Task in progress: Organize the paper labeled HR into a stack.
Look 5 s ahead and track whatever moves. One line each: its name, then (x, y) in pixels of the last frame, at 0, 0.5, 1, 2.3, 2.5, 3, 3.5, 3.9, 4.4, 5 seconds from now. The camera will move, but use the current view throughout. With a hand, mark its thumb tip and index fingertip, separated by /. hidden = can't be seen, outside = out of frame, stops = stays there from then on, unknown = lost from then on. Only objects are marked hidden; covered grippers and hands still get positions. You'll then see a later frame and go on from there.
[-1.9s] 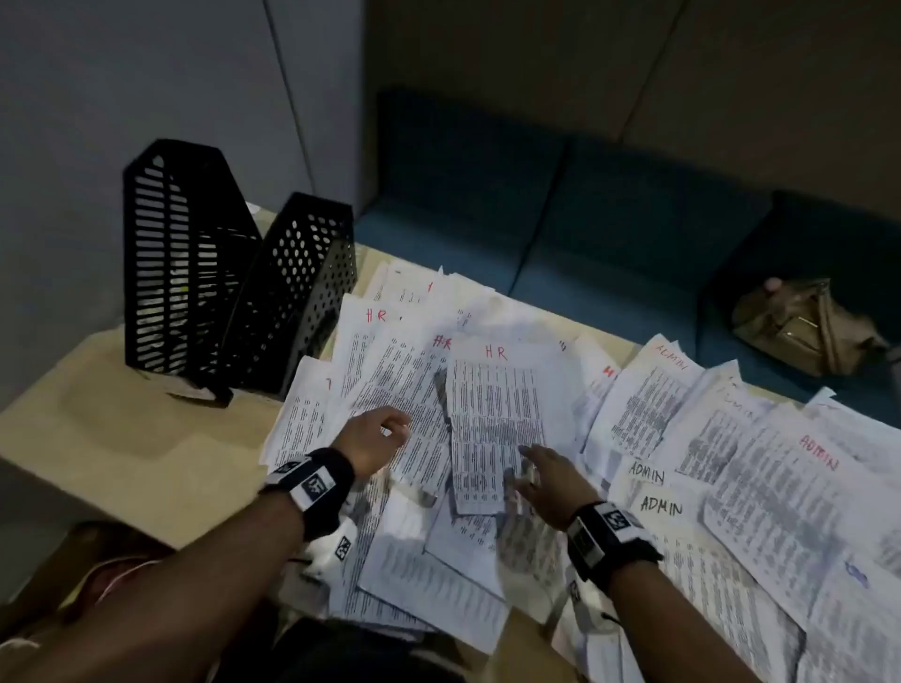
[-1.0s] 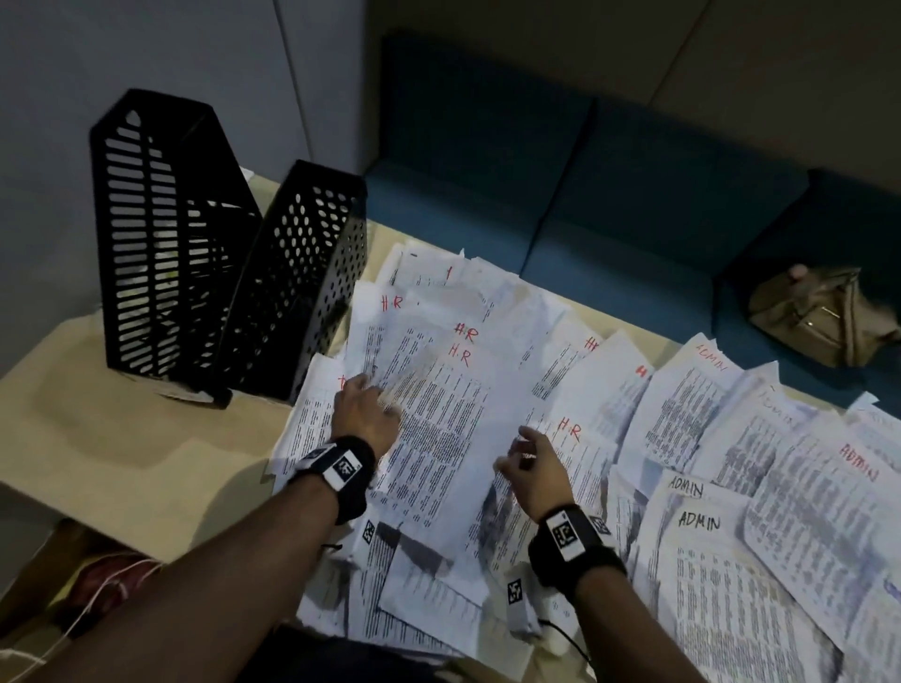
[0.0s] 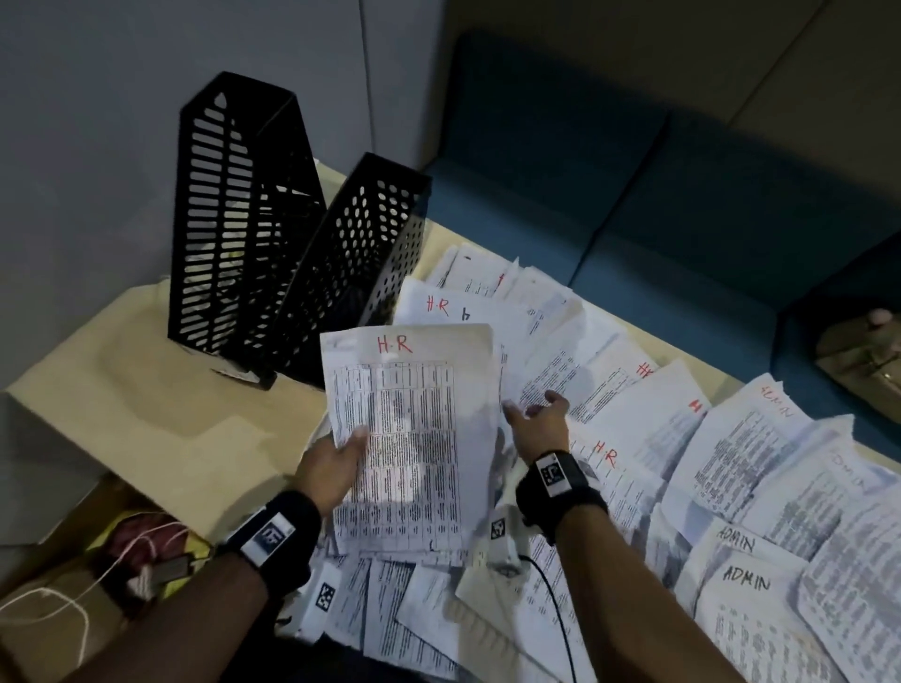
stack of HR papers: (408, 439) (406, 436) (408, 455) (474, 507) (468, 523) (481, 566) (553, 530) (561, 551) (615, 539) (532, 516)
papers marked HR b: (458, 313) (594, 419) (538, 496) hidden hidden hidden hidden hidden hidden hidden
papers with overwritten HR label: hidden hidden hidden hidden hidden hidden (417, 559) (439, 564) (454, 523) hidden
left hand: (366, 423)/(365, 437) (360, 424)/(352, 451) (376, 429)/(354, 443) (437, 428)/(433, 413) (444, 450)/(434, 406) (488, 464)/(497, 412) (456, 455)/(446, 428) (444, 488)/(423, 458) (392, 435)/(407, 439) (464, 428)/(454, 427)
right hand: (508, 402)/(543, 396) (647, 476)/(664, 458) (544, 495)/(548, 481) (540, 489)/(547, 473) (525, 482)/(569, 444) (496, 453)/(504, 418) (621, 505)/(625, 501) (627, 518)/(638, 523) (702, 537)/(706, 538) (633, 458)/(608, 452)

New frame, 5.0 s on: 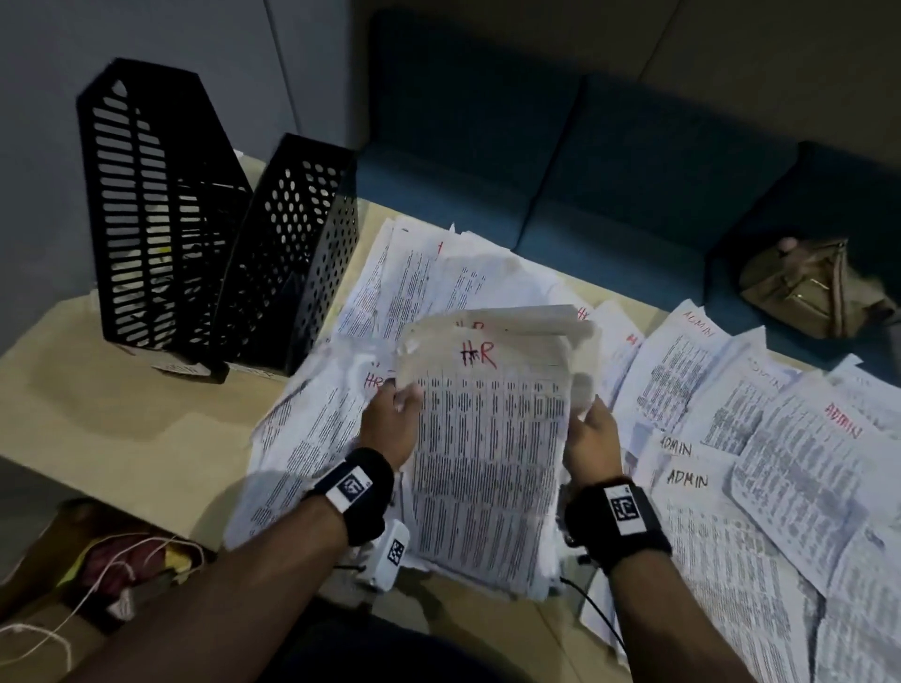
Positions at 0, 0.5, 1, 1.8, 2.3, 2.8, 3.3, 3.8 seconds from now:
stack of HR papers: (490, 453) (524, 446) (508, 467) (468, 515) (464, 531) (521, 463) (555, 458) (554, 460)
printed HR papers: (313, 451) (313, 451) (313, 451) (313, 451) (313, 451) (360, 479) (393, 476) (394, 480)
left hand: (417, 385)/(410, 388) (480, 386)/(456, 372) (472, 366)/(467, 328) (460, 413)/(465, 375) (461, 435)/(467, 398) (383, 422)/(357, 369) (391, 444)/(361, 408) (390, 446)/(334, 384)
right hand: (570, 383)/(551, 385) (569, 417)/(582, 411) (552, 426)/(552, 422) (518, 414)/(526, 379) (537, 412)/(549, 419) (581, 442)/(580, 437) (607, 450)/(607, 447) (610, 448)/(609, 445)

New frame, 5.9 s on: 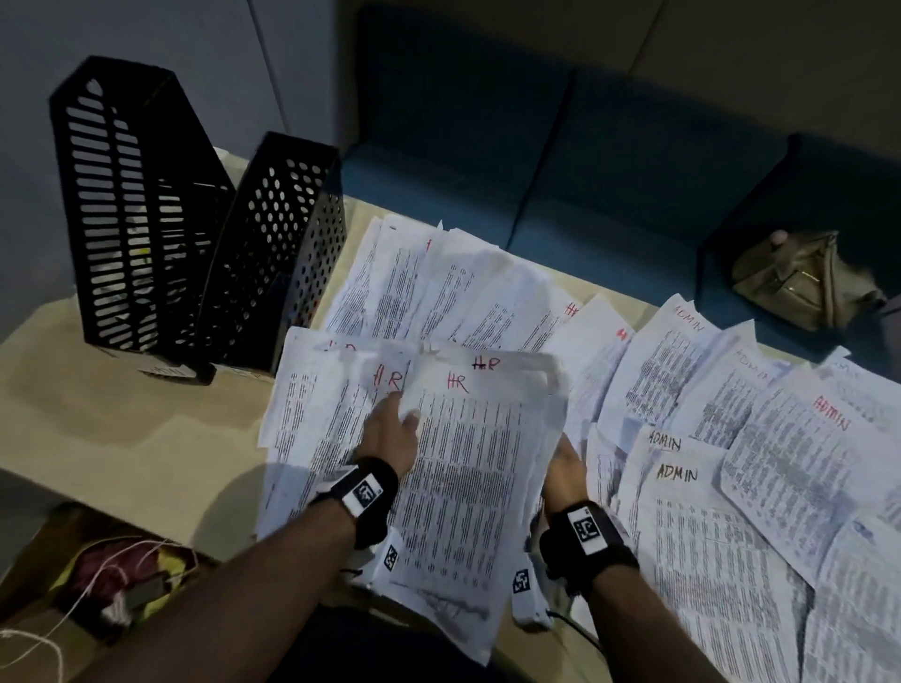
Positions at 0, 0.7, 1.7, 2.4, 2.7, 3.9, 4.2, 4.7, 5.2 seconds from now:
stack of HR papers: (476, 486) (471, 483) (485, 532) (512, 471) (490, 478) (486, 462) (475, 467) (453, 500) (454, 514)
printed HR papers: (345, 444) (345, 444) (345, 444) (372, 472) (365, 486) (454, 452) hidden hidden hidden
left hand: (412, 409)/(398, 393) (450, 397)/(429, 355) (495, 425)/(507, 405) (368, 422)/(316, 396) (368, 428)/(334, 409) (421, 370)/(418, 363) (436, 384)/(395, 359) (435, 400)/(431, 362) (412, 416)/(411, 386)
right hand: (544, 427)/(533, 428) (558, 412)/(565, 400) (566, 409)/(570, 435) (560, 449)/(564, 463) (550, 444)/(548, 465) (558, 422)/(556, 422) (542, 415)/(525, 416) (518, 392)/(552, 363) (522, 409)/(537, 392)

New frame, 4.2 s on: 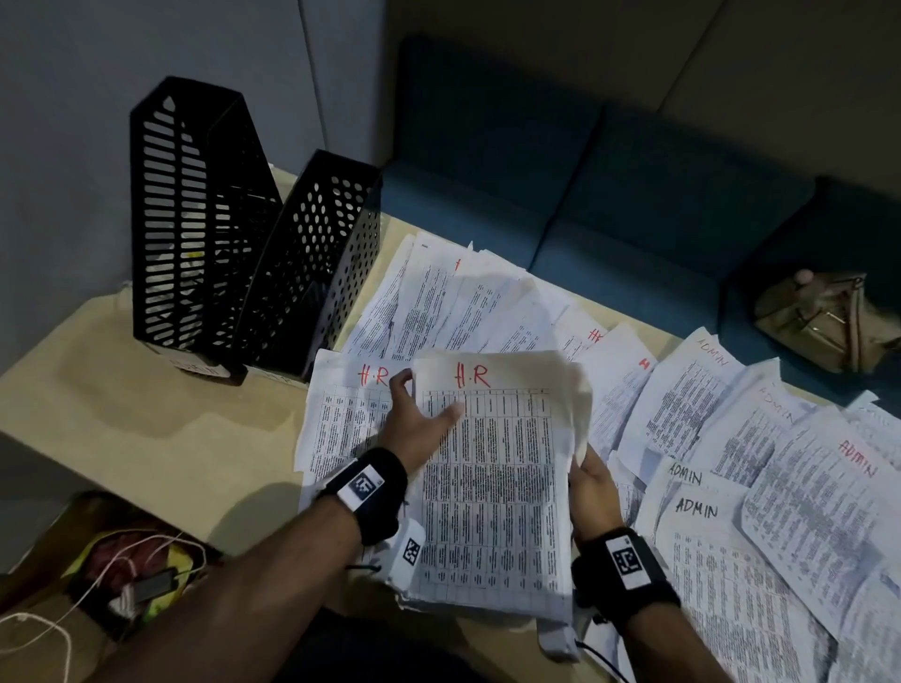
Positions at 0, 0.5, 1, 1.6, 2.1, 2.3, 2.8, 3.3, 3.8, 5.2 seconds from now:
stack of HR papers: (496, 486) (473, 517) (472, 531) (518, 510) (519, 516) (463, 488) (427, 466) (392, 478) (384, 485) (417, 485)
printed HR papers: (345, 423) (345, 423) (345, 423) (377, 466) (423, 441) (449, 466) hidden hidden hidden hidden
faintly printed HR papers: (617, 380) (617, 380) (617, 380) (617, 380) (617, 380) (617, 380) (617, 380) (578, 382) (569, 394) (402, 467)
left hand: (462, 400)/(422, 373) (461, 416)/(458, 378) (436, 430)/(438, 401) (352, 446)/(321, 431) (379, 396)/(374, 403) (410, 425)/(399, 416) (393, 450)/(380, 413) (364, 439)/(355, 417) (353, 451)/(332, 420) (380, 460)/(375, 431)
right hand: (565, 439)/(548, 438) (543, 413)/(577, 388) (545, 431)/(560, 415) (578, 454)/(581, 455) (574, 464)/(576, 454) (538, 438)/(540, 420) (487, 411)/(488, 402) (522, 451)/(524, 402) (493, 441)/(486, 411) (483, 403)/(517, 384)

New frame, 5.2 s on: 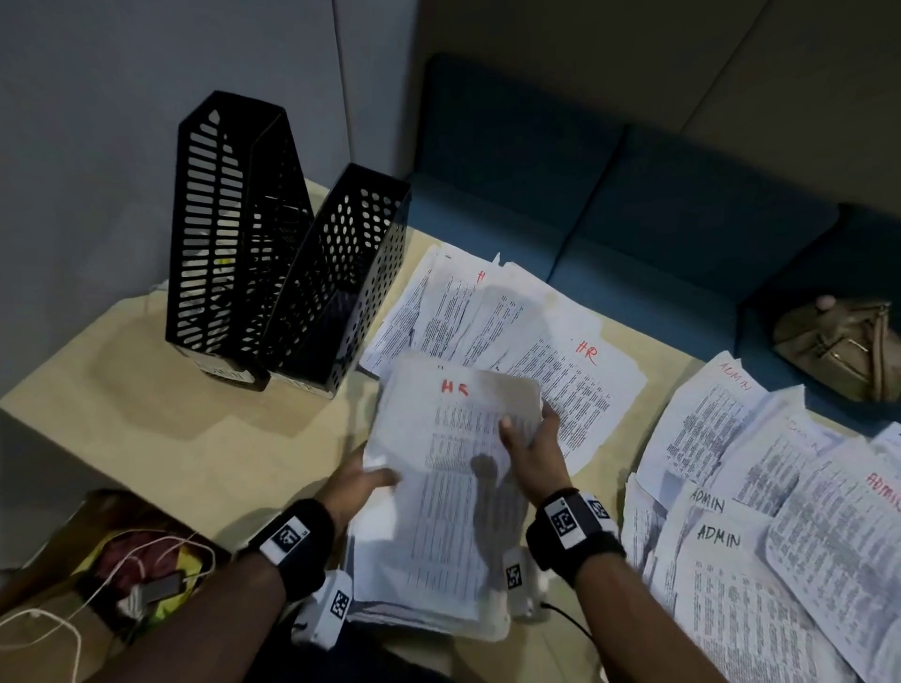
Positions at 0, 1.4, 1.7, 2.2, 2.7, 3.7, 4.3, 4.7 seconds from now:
stack of HR papers: (436, 500) (442, 514) (436, 519) (433, 518) (422, 499) (454, 502) (460, 516) (457, 516)
printed HR papers: (570, 387) (558, 366) (565, 391) (562, 393) (632, 363) (464, 500) hidden hidden
left hand: (400, 472)/(396, 443) (413, 457)/(400, 420) (397, 465)/(393, 449) (382, 465)/(384, 446) (371, 446)/(369, 433) (396, 457)/(383, 431) (420, 417)/(439, 388) (425, 424)/(423, 389)
right hand: (506, 419)/(539, 401) (535, 414)/(550, 402) (559, 440)/(630, 429) (543, 440)/(610, 422) (663, 404)/(668, 402) (513, 432)/(552, 384) (504, 418)/(491, 397) (517, 416)/(527, 405)

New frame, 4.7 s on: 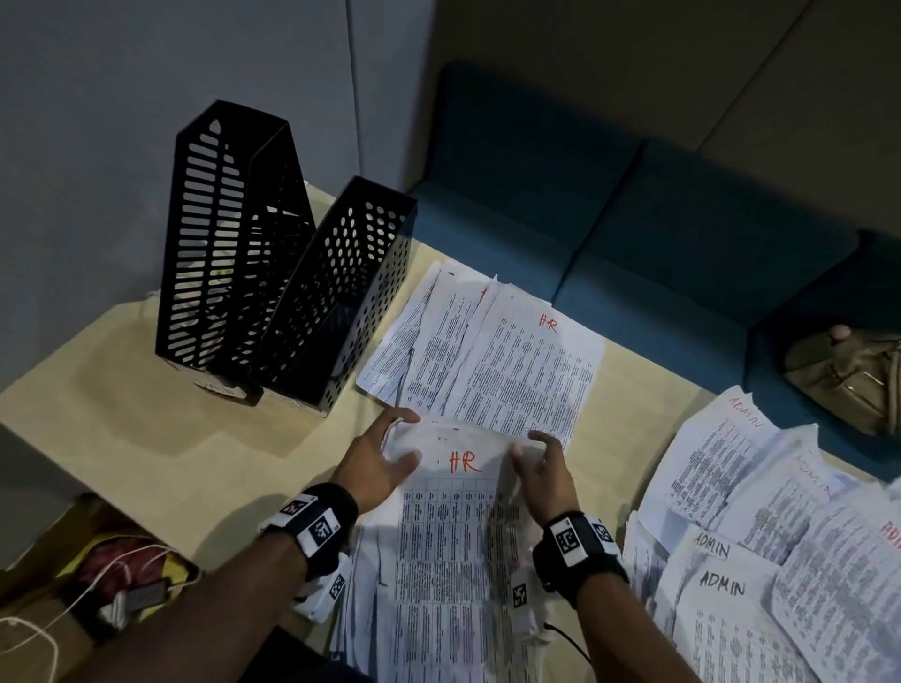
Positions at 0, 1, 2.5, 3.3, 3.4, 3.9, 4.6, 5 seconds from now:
stack of HR papers: (448, 552) (623, 510) (539, 482) (543, 504) (555, 499) (567, 504) (542, 524) (515, 493)
printed HR papers: (528, 373) (516, 429) hidden hidden hidden hidden hidden hidden
printed HR papers: (434, 341) (434, 341) (434, 341) (459, 411) (459, 408) (468, 424) (474, 323) (526, 489)
left hand: (419, 452)/(418, 416) (450, 457)/(434, 457) (462, 428)/(446, 401) (423, 449)/(411, 399) (416, 452)/(404, 397) (425, 436)/(371, 388) (420, 359)/(375, 342) (467, 493)/(440, 439)
right hand: (516, 446)/(527, 434) (699, 520)/(695, 517) (629, 479)/(618, 478) (608, 507)/(614, 501) (620, 506)/(623, 506) (632, 516)/(636, 515) (604, 514)/(611, 507) (584, 478)/(575, 479)

